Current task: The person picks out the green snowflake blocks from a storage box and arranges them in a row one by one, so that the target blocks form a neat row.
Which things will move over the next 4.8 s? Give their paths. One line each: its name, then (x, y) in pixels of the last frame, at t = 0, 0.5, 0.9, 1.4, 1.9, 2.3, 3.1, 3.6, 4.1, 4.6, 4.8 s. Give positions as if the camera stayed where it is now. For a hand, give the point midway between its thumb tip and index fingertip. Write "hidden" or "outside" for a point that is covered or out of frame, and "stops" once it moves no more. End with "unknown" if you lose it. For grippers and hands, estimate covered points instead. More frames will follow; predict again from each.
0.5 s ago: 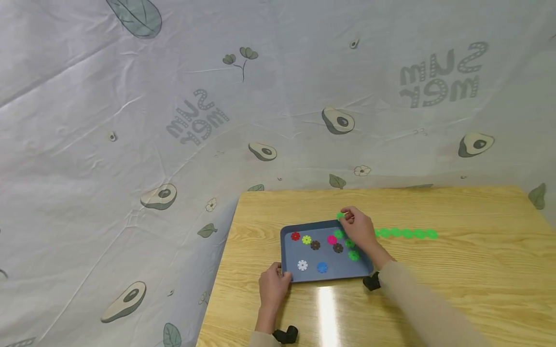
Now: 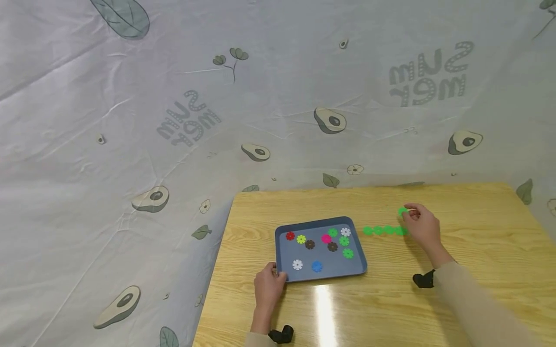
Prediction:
green snowflake block: (403, 212) (436, 227) stops
green snowflake block: (333, 232) (333, 232) (333, 232) (333, 232) (333, 232) (333, 232) (332, 233) (331, 232) (332, 233) (339, 226) (350, 220)
right hand: (408, 210) (445, 225) (445, 228) (439, 225) (395, 220) (356, 221) (336, 232) (335, 233) (336, 233) (343, 224) (354, 219)

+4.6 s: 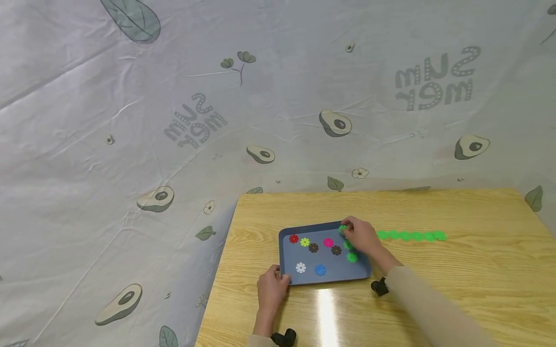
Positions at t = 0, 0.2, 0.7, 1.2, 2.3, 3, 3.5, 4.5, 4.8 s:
green snowflake block: (343, 229) (354, 224) (396, 222) (435, 229) (452, 234) stops
right hand: (347, 227) (358, 222) (400, 218) (441, 225) (462, 233) (422, 225) (360, 236) (354, 253) (356, 255)

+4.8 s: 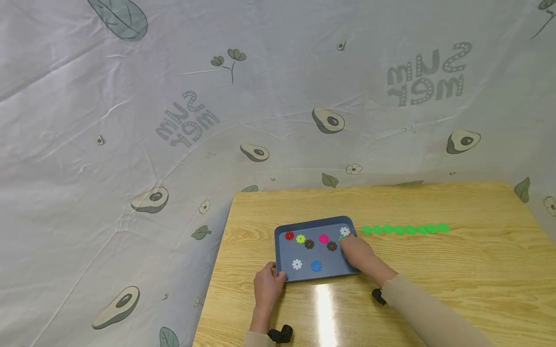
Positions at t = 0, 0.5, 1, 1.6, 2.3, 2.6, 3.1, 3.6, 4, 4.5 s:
green snowflake block: hidden hidden (354, 235) (422, 217) (458, 228) stops
right hand: (351, 250) (351, 251) (359, 233) (427, 214) (469, 228) (468, 229) (468, 226) (406, 218) (355, 232) (347, 238)

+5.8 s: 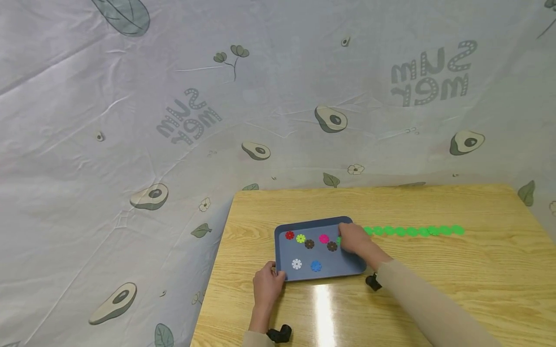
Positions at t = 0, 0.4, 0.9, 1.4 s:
green snowflake block: (340, 241) (349, 228) (397, 211) hidden
right hand: (348, 237) (356, 225) (402, 209) unknown

